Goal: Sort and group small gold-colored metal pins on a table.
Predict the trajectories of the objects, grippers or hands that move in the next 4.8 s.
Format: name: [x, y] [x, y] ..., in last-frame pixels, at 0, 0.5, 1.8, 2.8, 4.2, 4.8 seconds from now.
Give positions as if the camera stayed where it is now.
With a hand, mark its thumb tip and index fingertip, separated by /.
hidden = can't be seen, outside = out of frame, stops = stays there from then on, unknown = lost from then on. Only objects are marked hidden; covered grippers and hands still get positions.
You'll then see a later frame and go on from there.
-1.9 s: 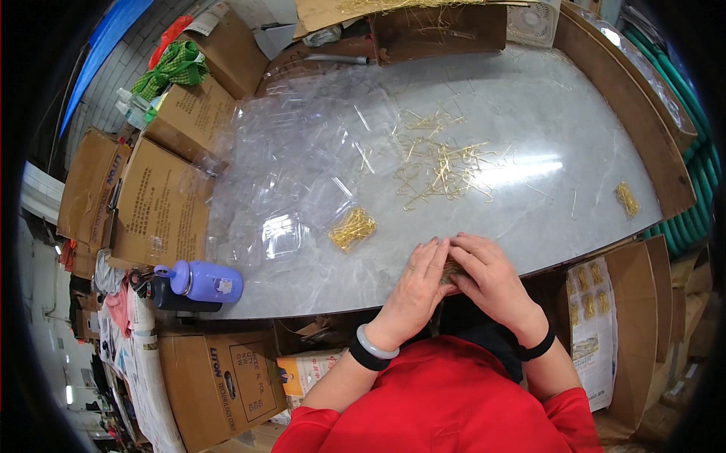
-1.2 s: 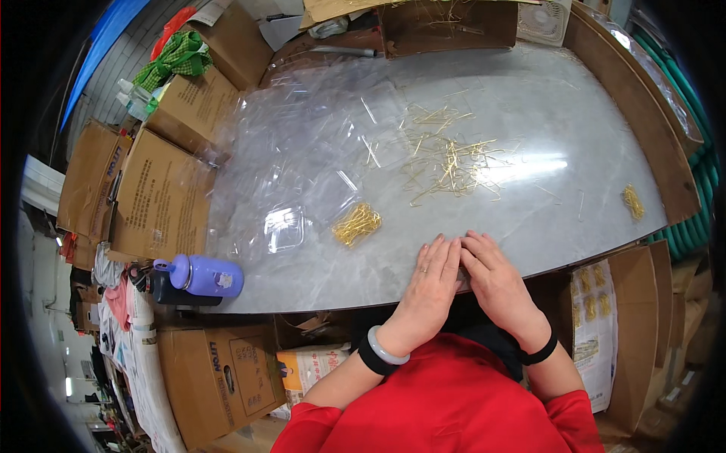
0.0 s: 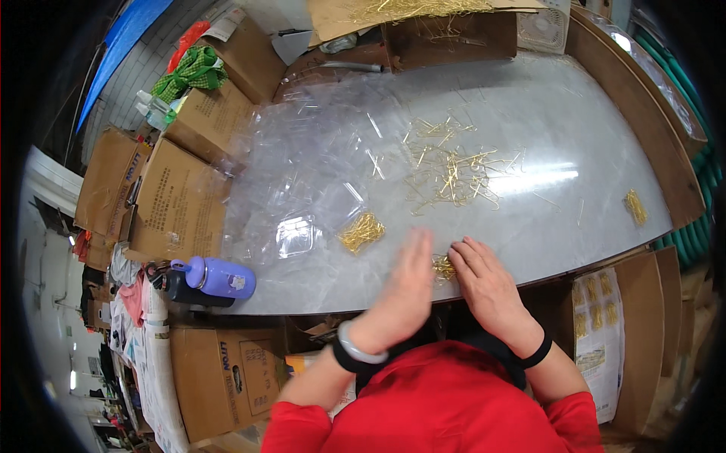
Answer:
bundle of gold pins: [444, 267] [452, 260] [427, 307] [439, 266] [444, 273] [445, 272]
clear plastic tray: hidden [370, 151] [424, 326] [437, 269] [445, 266] [444, 267]
left hand: [423, 271]/[423, 230] [376, 132]/[370, 129] [419, 329]/[427, 306] [438, 287]/[419, 241] [437, 292]/[434, 256] [438, 294]/[438, 258]
right hand: [465, 280]/[454, 251] [473, 269]/[464, 246] [451, 312]/[437, 291] [449, 281]/[443, 251] [462, 278]/[466, 267] [465, 258]/[466, 252]

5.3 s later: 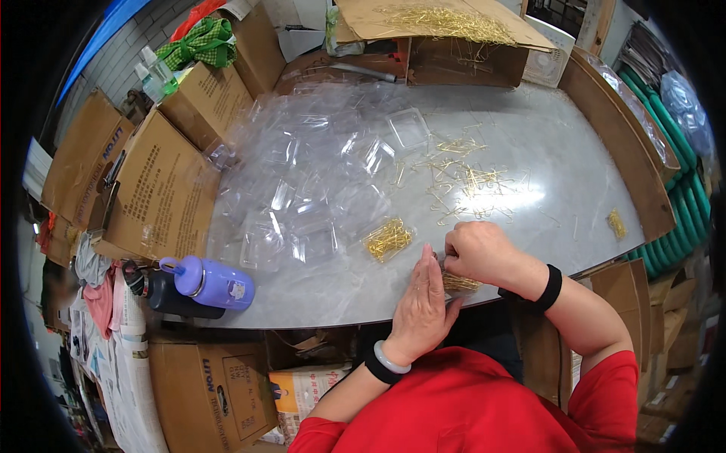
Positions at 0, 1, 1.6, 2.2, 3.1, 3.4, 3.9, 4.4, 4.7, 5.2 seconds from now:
bundle of gold pins: [458, 281] [465, 271] [464, 274] [469, 273] [466, 277] [469, 275] [468, 276] [448, 279] [445, 277] [441, 273]
clear plastic tray: [456, 277] [465, 272] [465, 275] [467, 273] [466, 275] [469, 276] [466, 274] [447, 275] [445, 274] [440, 272]
bunch of loose gold pins: [476, 188] [476, 188] [476, 188] [476, 188] [476, 188] [476, 188] [476, 188] [476, 188] [483, 187] [481, 231]
left hand: [455, 297]/[431, 254] [456, 302]/[452, 265] [457, 303]/[445, 260] [454, 306]/[455, 268] [456, 305]/[452, 266] [457, 306]/[455, 266] [454, 304]/[453, 265] [437, 307]/[432, 269] unknown
right hand: [450, 259]/[455, 254] [476, 284]/[484, 275] [474, 286]/[480, 279] [473, 290]/[482, 284] [470, 289]/[473, 272] [472, 280]/[475, 266] [543, 226]/[542, 207] [516, 236]/[536, 204] [479, 204]/[500, 170] [483, 256]/[487, 218]

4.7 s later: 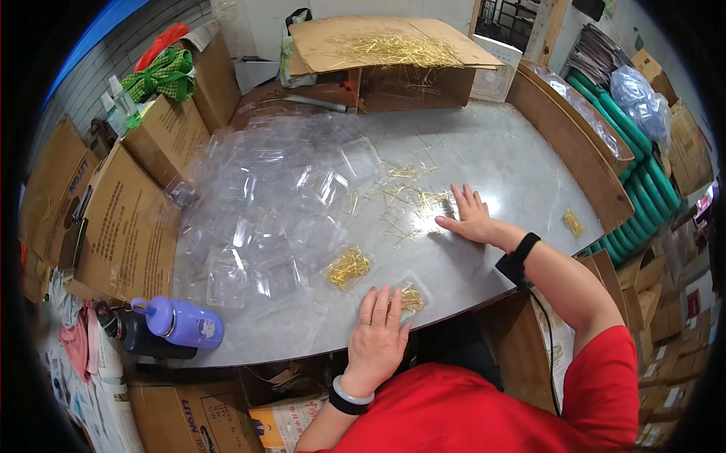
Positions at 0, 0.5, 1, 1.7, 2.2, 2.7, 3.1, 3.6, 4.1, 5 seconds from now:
bundle of gold pins: [407, 297] [402, 294] [382, 285] [377, 277] stops
clear plastic tray: [406, 295] [401, 293] [383, 284] [377, 278] stops
bunch of loose gold pins: [436, 207] [437, 249] [450, 241] [452, 234] [459, 233] [459, 244] [457, 247] [449, 257] [462, 261] [459, 273]
right hand: [434, 224]/[451, 189] [442, 273]/[442, 236] [440, 280]/[443, 246] [444, 286]/[439, 267] [447, 276]/[444, 252] [452, 278]/[448, 261] [450, 292]/[452, 258] [461, 285]/[447, 271] [476, 286]/[473, 267] [462, 295]/[460, 267]

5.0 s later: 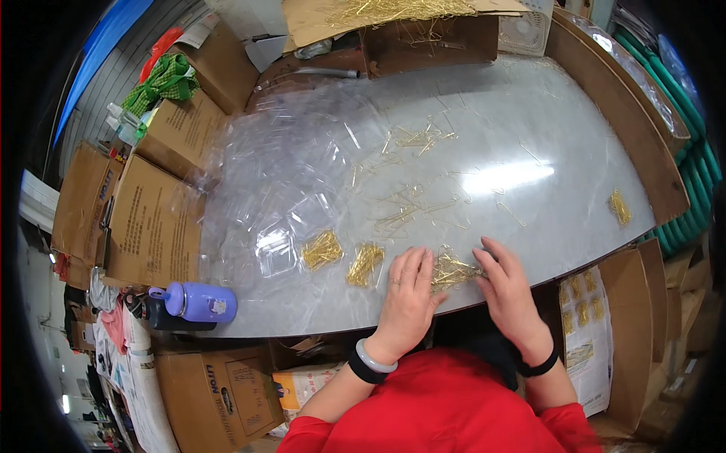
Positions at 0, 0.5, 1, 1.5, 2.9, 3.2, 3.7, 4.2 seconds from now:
bunch of loose gold pins: [453, 271] [453, 279] [449, 281] [452, 275] [440, 279] [430, 283] [430, 284] [435, 276]
left hand: [444, 295]/[431, 252] [440, 295]/[443, 257] [435, 293]/[445, 256] [441, 295]/[446, 260] [433, 292]/[431, 248] [429, 298]/[413, 245] [415, 304]/[408, 262] [427, 296]/[425, 262]
right hand: [474, 285]/[473, 254] [459, 295]/[452, 247] [451, 297]/[457, 253] [473, 281]/[468, 255] [453, 288]/[443, 255] [450, 292]/[436, 267] [452, 291]/[442, 276] [452, 291]/[442, 262]

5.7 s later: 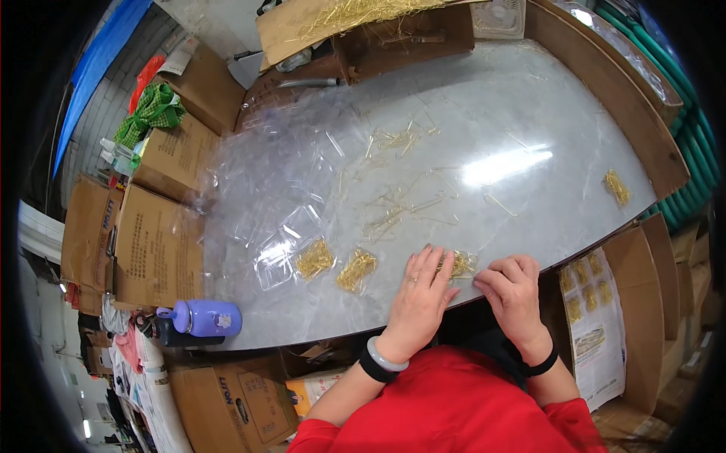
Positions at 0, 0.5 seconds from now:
left hand: [450, 289]/[450, 252] [440, 287]/[436, 256]
right hand: [483, 283]/[482, 273] [466, 300]/[462, 290]

